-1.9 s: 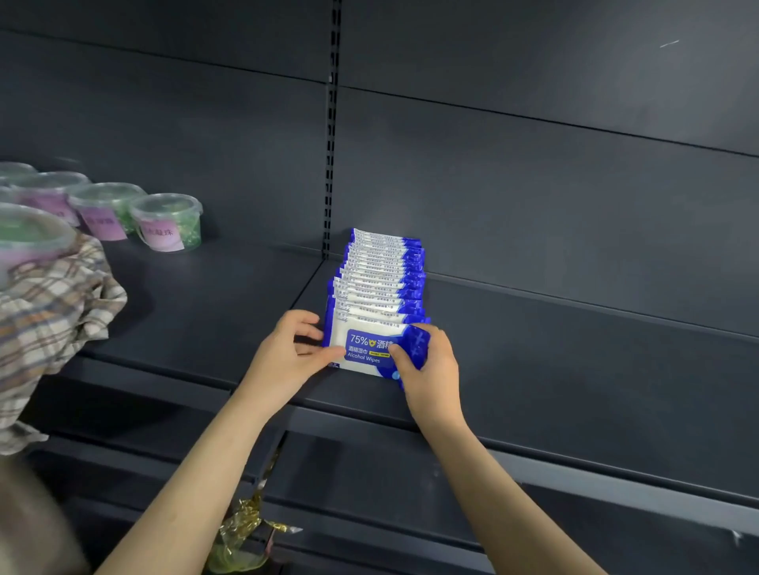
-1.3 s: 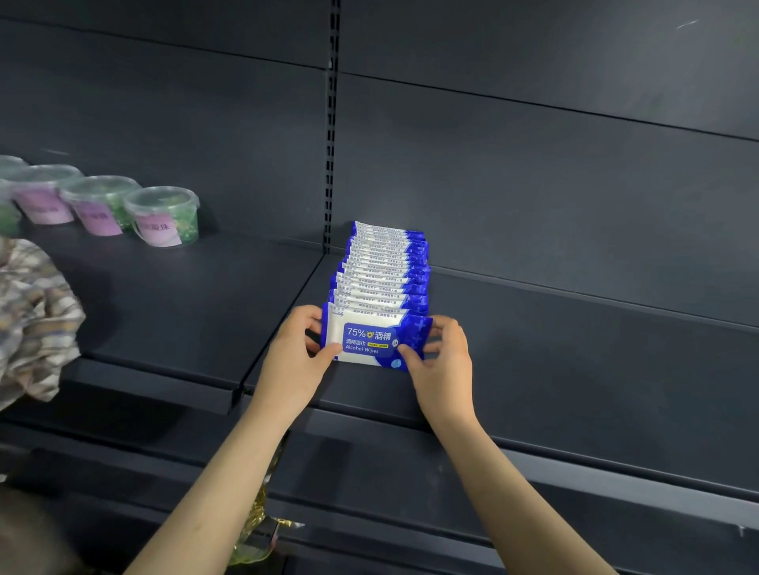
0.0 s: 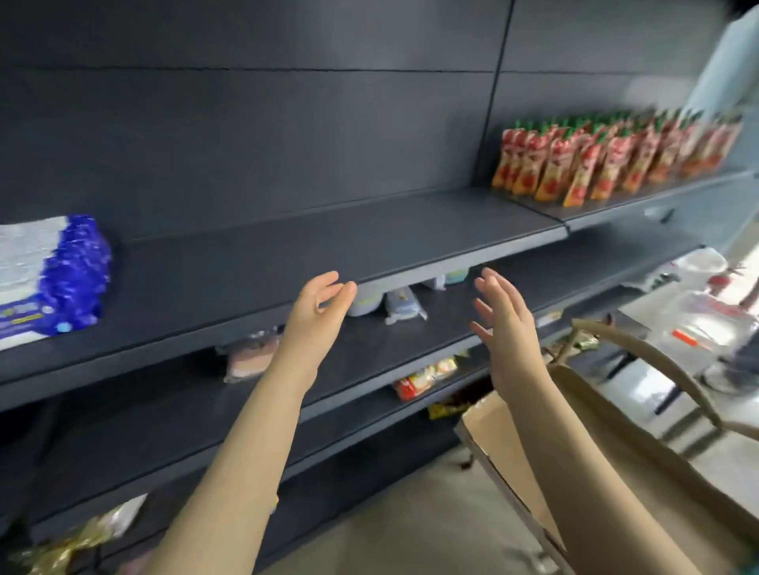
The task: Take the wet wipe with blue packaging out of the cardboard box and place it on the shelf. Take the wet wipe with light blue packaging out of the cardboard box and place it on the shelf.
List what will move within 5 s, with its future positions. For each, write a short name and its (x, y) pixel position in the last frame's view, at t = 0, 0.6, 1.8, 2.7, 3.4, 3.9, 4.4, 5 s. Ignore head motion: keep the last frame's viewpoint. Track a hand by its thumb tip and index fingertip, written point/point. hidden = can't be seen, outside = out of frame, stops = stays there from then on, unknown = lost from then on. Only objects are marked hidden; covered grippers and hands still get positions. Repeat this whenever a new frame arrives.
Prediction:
light blue wet wipes pack: hidden outside outside (654, 420) (301, 300) (251, 212) (229, 238) (201, 209)
light blue wet wipes pack: hidden outside outside (675, 445) (380, 264) (313, 210) (280, 212) (246, 212)
left hand: (351, 279)/(340, 269) (580, 410)/(569, 407) outside (558, 422)/(560, 425) (262, 312)/(288, 302) (252, 250)/(227, 218) (220, 255)/(192, 252) (187, 223)/(182, 209)
right hand: (486, 277)/(484, 265) (717, 486)/(707, 483) outside (665, 437)/(659, 444) (399, 265)/(389, 265) (332, 201)/(322, 212) (297, 211)/(295, 216) (261, 215)/(262, 210)

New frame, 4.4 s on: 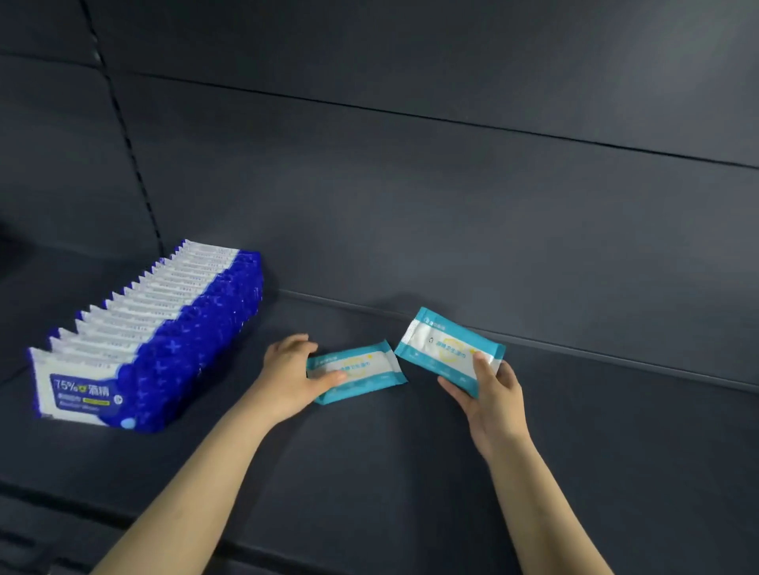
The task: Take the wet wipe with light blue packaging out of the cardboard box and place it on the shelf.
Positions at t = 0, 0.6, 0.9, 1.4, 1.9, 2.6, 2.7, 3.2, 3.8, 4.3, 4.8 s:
light blue wet wipes pack: (356, 372) (347, 303) (361, 279) (373, 277) (374, 280) hidden hidden hidden hidden hidden hidden
light blue wet wipes pack: (449, 350) (406, 318) (382, 311) (377, 307) (378, 299) stops
left hand: (343, 369)/(319, 340) (333, 299)/(335, 280) (337, 288)/(342, 278) (351, 302)/(341, 280) (336, 300)/(329, 290) outside unknown
right hand: (478, 352)/(470, 353) (424, 327)/(429, 319) (406, 314)/(413, 315) (393, 306)/(414, 298) (437, 326)/(446, 322) unknown

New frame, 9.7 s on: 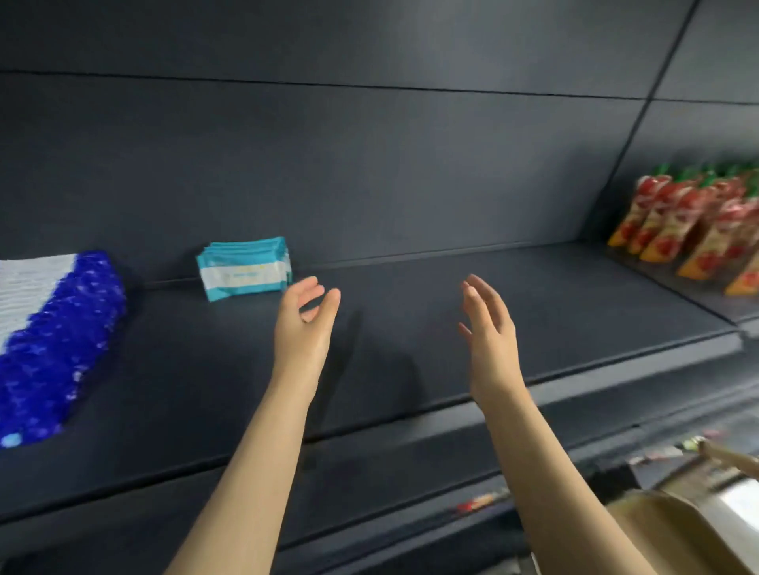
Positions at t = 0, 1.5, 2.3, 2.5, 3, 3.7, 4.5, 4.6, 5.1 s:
light blue wet wipes pack: hidden outside outside outside outside outside (328, 357) (315, 340) (261, 281)
light blue wet wipes pack: hidden outside outside outside outside outside (439, 321) (415, 310) (331, 298)
left hand: (332, 290)/(318, 276) outside outside outside outside outside (283, 363)/(279, 346) (268, 348)/(265, 333) (236, 291)/(227, 284)
right hand: (466, 292)/(466, 276) outside outside outside outside outside (440, 328)/(437, 311) (417, 319)/(416, 301) (342, 306)/(343, 292)

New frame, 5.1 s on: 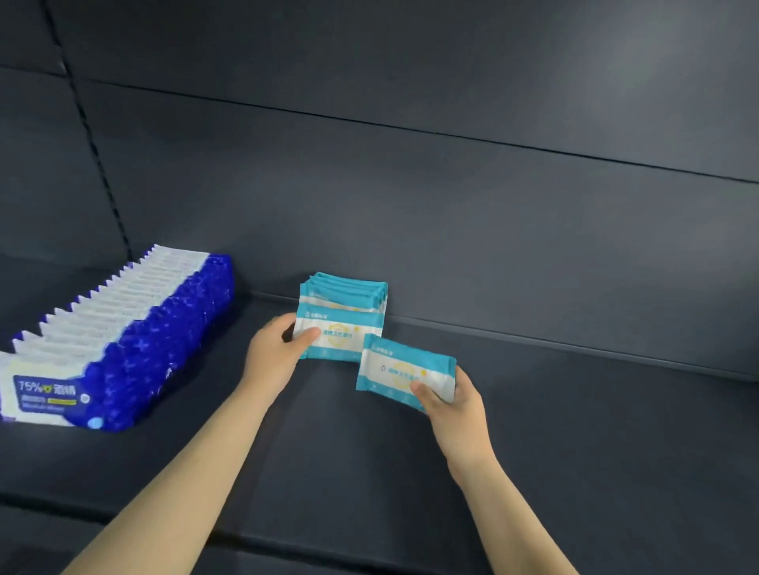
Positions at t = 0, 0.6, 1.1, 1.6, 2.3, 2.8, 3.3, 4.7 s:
light blue wet wipes pack: (339, 331) (322, 292) (323, 288) hidden hidden hidden hidden hidden
light blue wet wipes pack: (406, 373) (347, 328) (344, 321) (340, 322) stops
left hand: (316, 327)/(311, 316) (291, 292)/(297, 293) (313, 323)/(305, 289) (303, 316)/(290, 287) (701, 572)/(677, 515) unknown
right hand: (416, 381)/(422, 366) (355, 329)/(370, 331) (351, 323)/(380, 302) (352, 324)/(388, 309) outside unknown

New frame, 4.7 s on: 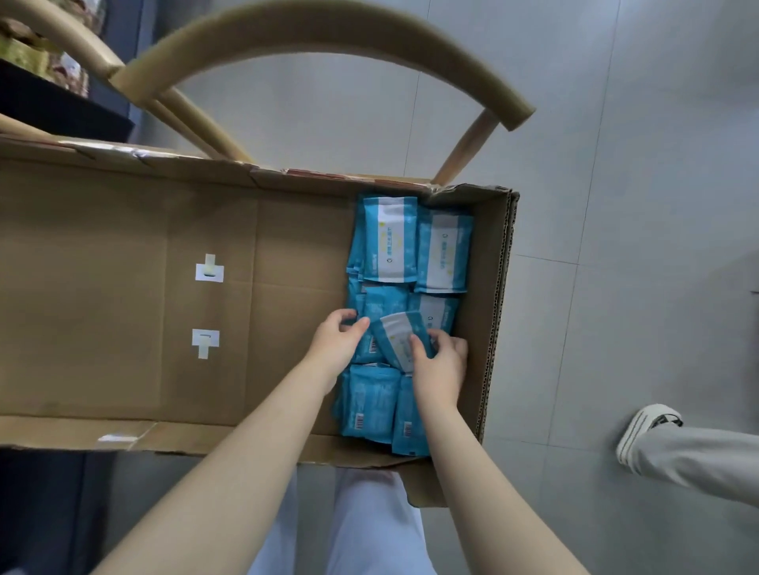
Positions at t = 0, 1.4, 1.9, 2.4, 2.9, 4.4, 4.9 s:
light blue wet wipes pack: (377, 313) outside hidden hidden hidden hidden hidden
light blue wet wipes pack: (404, 340) (130, 384) hidden hidden hidden hidden hidden
left hand: (365, 314)/(357, 309) outside/(3, 415) unknown
right hand: (415, 333)/(424, 331) (136, 369)/(148, 370) unknown

